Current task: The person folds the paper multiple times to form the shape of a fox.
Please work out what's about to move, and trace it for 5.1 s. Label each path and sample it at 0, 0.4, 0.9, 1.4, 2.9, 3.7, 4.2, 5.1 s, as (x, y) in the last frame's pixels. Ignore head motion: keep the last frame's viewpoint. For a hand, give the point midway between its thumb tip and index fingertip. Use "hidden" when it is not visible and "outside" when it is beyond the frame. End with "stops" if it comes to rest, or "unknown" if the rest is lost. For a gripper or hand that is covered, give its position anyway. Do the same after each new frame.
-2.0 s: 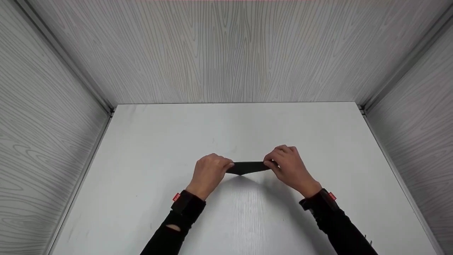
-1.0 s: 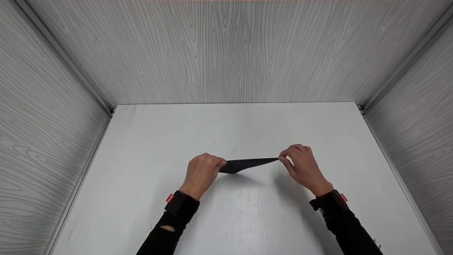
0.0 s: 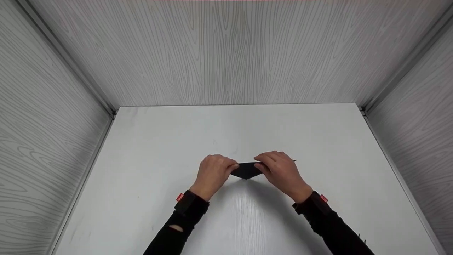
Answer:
black folded paper: (246, 169) (247, 169) (249, 169) (249, 170) (248, 169) (252, 168) stops
left hand: (235, 163) (238, 159) (245, 159) (244, 159) (236, 159) (229, 157) (221, 155) (216, 156)
right hand: (253, 159) (254, 160) (253, 160) (253, 160) (257, 159) (262, 156) (267, 156) (267, 155)

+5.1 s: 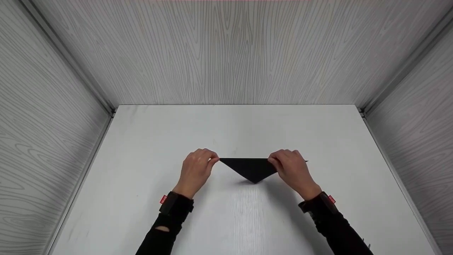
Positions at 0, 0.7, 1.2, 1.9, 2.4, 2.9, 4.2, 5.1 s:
black folded paper: (255, 168) (253, 166) (249, 168) (244, 174) (242, 178) (247, 180) stops
left hand: (215, 156) (219, 149) (219, 156) (209, 160) (207, 162) (224, 173) (235, 181) (236, 183)
right hand: (267, 156) (264, 156) (266, 156) (272, 156) (269, 160) (268, 160) (251, 180) (247, 181)

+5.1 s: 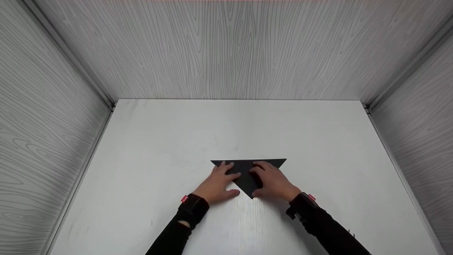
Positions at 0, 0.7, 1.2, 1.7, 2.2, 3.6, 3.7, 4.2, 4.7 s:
right hand: (249, 178) (249, 181) (248, 174) (254, 183) (258, 175) (255, 165) stops

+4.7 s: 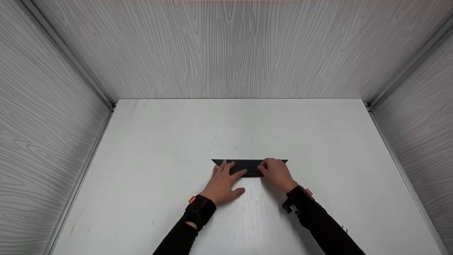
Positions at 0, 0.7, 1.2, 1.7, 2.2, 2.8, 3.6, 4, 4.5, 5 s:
right hand: (257, 164) (257, 164) (257, 165) (257, 165) (257, 165) (250, 171) (250, 172) (256, 176) (263, 176) (274, 175)

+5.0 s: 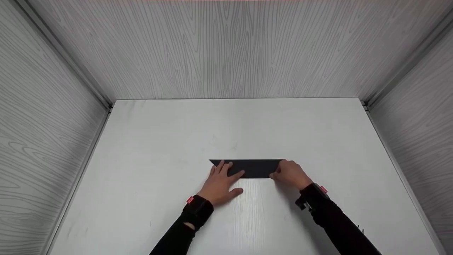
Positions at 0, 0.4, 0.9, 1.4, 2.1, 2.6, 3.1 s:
right hand: (272, 175) (260, 168) (252, 175) stops

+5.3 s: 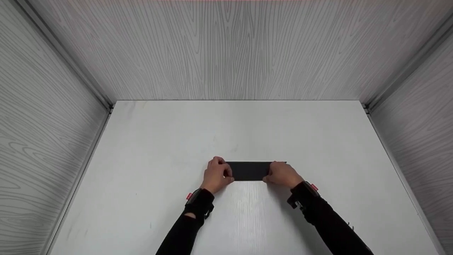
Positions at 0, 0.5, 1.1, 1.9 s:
right hand: (266, 177) (263, 174) (250, 175) (250, 176)

